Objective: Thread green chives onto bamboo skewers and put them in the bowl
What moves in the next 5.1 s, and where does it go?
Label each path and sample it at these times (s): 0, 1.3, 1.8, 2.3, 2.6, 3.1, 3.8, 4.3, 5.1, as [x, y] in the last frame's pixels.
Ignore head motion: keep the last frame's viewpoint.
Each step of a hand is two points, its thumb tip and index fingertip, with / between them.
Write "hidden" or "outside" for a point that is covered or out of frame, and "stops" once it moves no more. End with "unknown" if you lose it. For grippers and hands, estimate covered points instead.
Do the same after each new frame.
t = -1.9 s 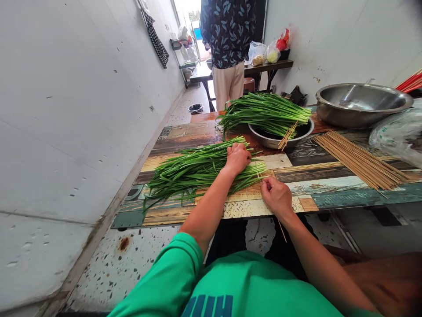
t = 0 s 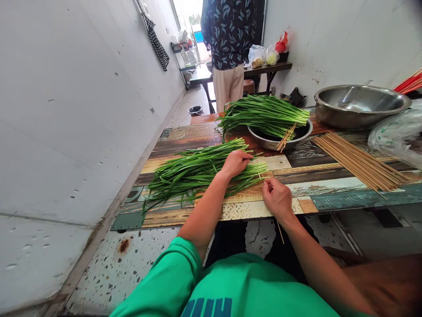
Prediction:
left hand: [248, 160]/[253, 158] [251, 156]/[253, 158] [251, 157]/[254, 156] [252, 158]/[255, 158] [252, 158]/[255, 158] [252, 160]/[256, 159] [255, 156]/[255, 159] [259, 162]/[251, 169] [247, 165]/[245, 165]

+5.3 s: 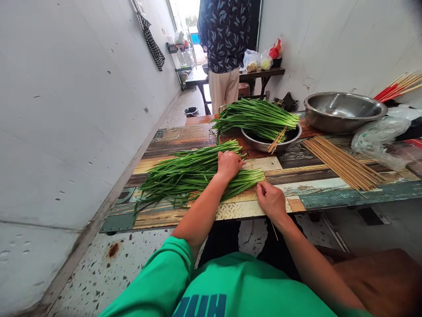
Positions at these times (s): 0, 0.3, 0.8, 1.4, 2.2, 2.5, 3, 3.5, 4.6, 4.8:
left hand: [243, 161]/[238, 165] [243, 162]/[239, 164] [243, 160]/[245, 161] [243, 161]/[248, 160] [243, 165]/[250, 165] [244, 161]/[246, 161] [242, 159]/[244, 159] [247, 158]/[248, 158] [248, 161]/[250, 160] [251, 164]/[252, 164]

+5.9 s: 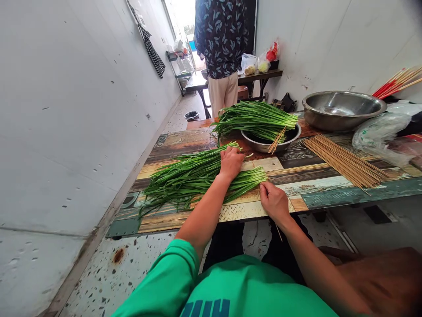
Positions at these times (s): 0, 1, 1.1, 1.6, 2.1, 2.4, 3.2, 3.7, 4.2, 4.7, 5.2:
green chive stalk: hidden hidden hidden hidden hidden hidden [234, 159] [246, 159] stops

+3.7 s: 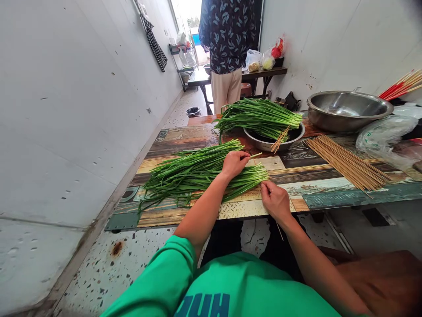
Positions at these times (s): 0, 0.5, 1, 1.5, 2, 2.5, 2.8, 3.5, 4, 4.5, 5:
left hand: [248, 158]/[251, 157] [246, 158]/[249, 157] [247, 159]/[250, 158] [247, 159]/[250, 158] [249, 164]/[253, 162] [233, 162]/[234, 161] [231, 161]/[234, 162] [241, 163]/[242, 162] [249, 159]/[251, 158] stops

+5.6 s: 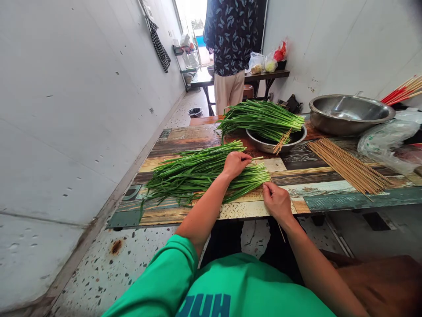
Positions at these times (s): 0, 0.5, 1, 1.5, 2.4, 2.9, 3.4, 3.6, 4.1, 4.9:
left hand: [250, 161]/[253, 159] [252, 165]/[255, 163] [255, 162]/[256, 162] [249, 161]/[250, 161] [250, 161]/[249, 165] [248, 162]/[254, 161] [248, 161]/[253, 160] [249, 161]/[253, 159] [250, 163]/[254, 161] [235, 163]/[236, 161]

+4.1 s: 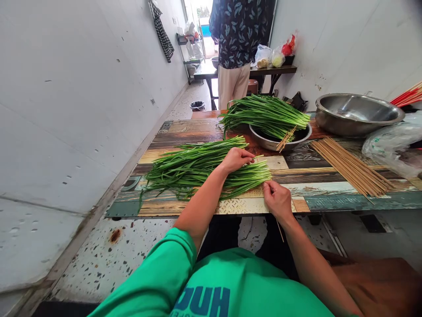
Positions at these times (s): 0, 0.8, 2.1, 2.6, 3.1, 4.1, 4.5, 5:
green chive stalk: hidden hidden [238, 159] [250, 157] [249, 156] [249, 157] [250, 158] [252, 160]
left hand: [252, 160]/[256, 158] [237, 159]/[237, 157] [241, 159]/[246, 157] [252, 156]/[255, 156] [251, 156]/[253, 156] [251, 156]/[254, 156] [252, 157]/[254, 157] [255, 160]/[257, 161]

